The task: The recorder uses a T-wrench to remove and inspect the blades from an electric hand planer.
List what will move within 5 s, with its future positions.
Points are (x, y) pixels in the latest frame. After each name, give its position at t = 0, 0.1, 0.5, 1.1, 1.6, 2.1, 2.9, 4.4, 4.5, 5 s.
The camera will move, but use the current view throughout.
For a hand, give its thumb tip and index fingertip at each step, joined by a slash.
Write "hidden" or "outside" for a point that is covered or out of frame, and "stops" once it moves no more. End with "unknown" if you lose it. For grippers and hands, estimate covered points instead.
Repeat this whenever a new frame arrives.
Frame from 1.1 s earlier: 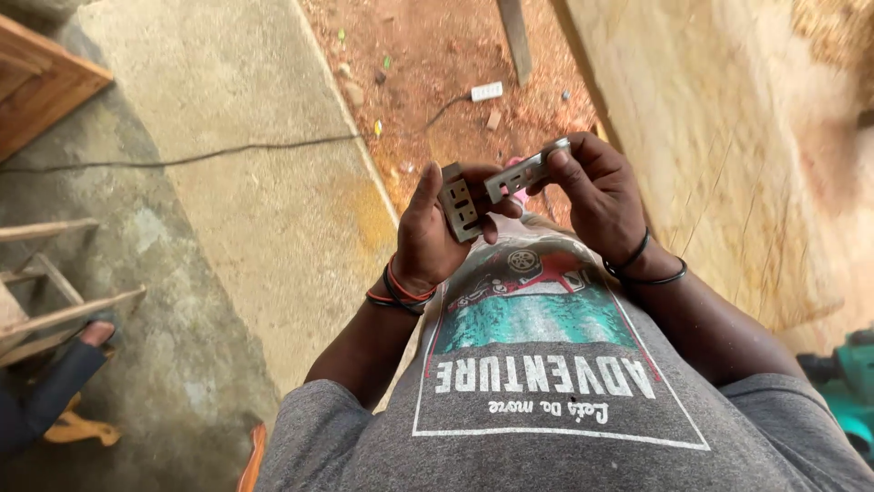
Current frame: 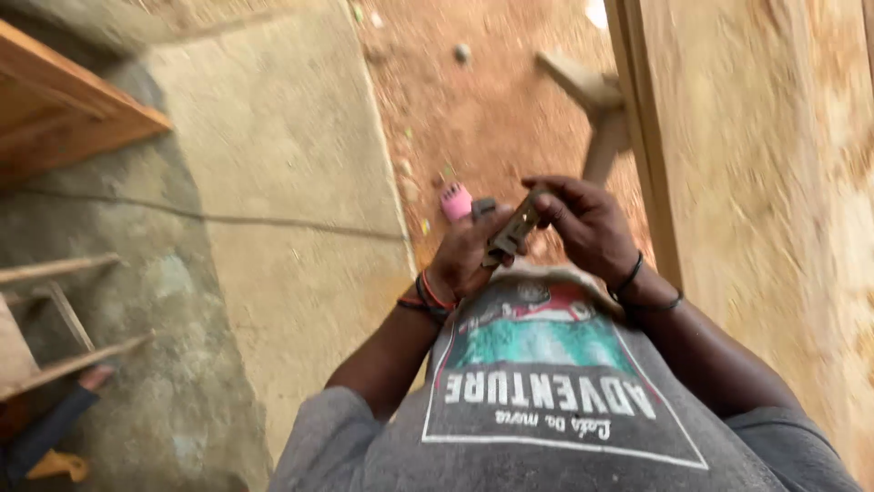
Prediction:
slotted metal planer blade: (518, 227) (492, 206) (440, 145) outside outside outside outside outside outside outside
slotted metal planer blade: (485, 225) (461, 210) (412, 164) outside outside outside outside outside outside outside
left hand: (501, 212)/(520, 217) (474, 189)/(493, 196) (418, 144)/(441, 145) outside outside outside outside outside outside outside
right hand: (543, 196)/(528, 181) (511, 181)/(496, 166) (447, 114)/(434, 102) (441, 20)/outside outside outside outside outside outside outside

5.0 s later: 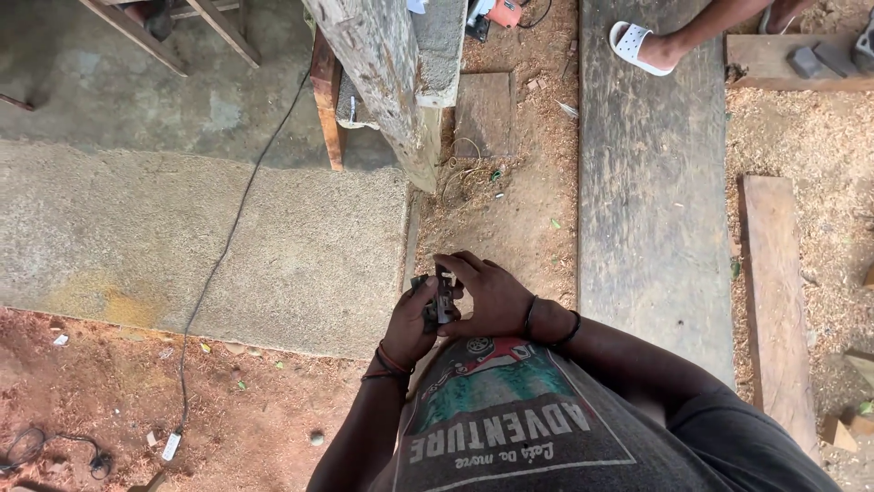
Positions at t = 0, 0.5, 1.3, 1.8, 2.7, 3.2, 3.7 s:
slotted metal planer blade: (444, 295) (454, 280) (429, 284) (372, 298) (284, 411) (291, 427) (313, 411)
slotted metal planer blade: (425, 301) (433, 289) (397, 315) (359, 386) (280, 460) hidden hidden
left hand: (428, 279)/(447, 281) (441, 273)/(450, 273) (428, 294)/(420, 293) (306, 395)/(354, 334) (285, 432)/(275, 436) (288, 442)/(292, 436) (301, 418)/(304, 416)
right hand: (443, 333)/(437, 254) (454, 324)/(447, 245) (461, 308)/(436, 278) (395, 300)/(390, 299) (291, 387)/(293, 391) (313, 415)/(311, 412) (333, 421)/(336, 415)

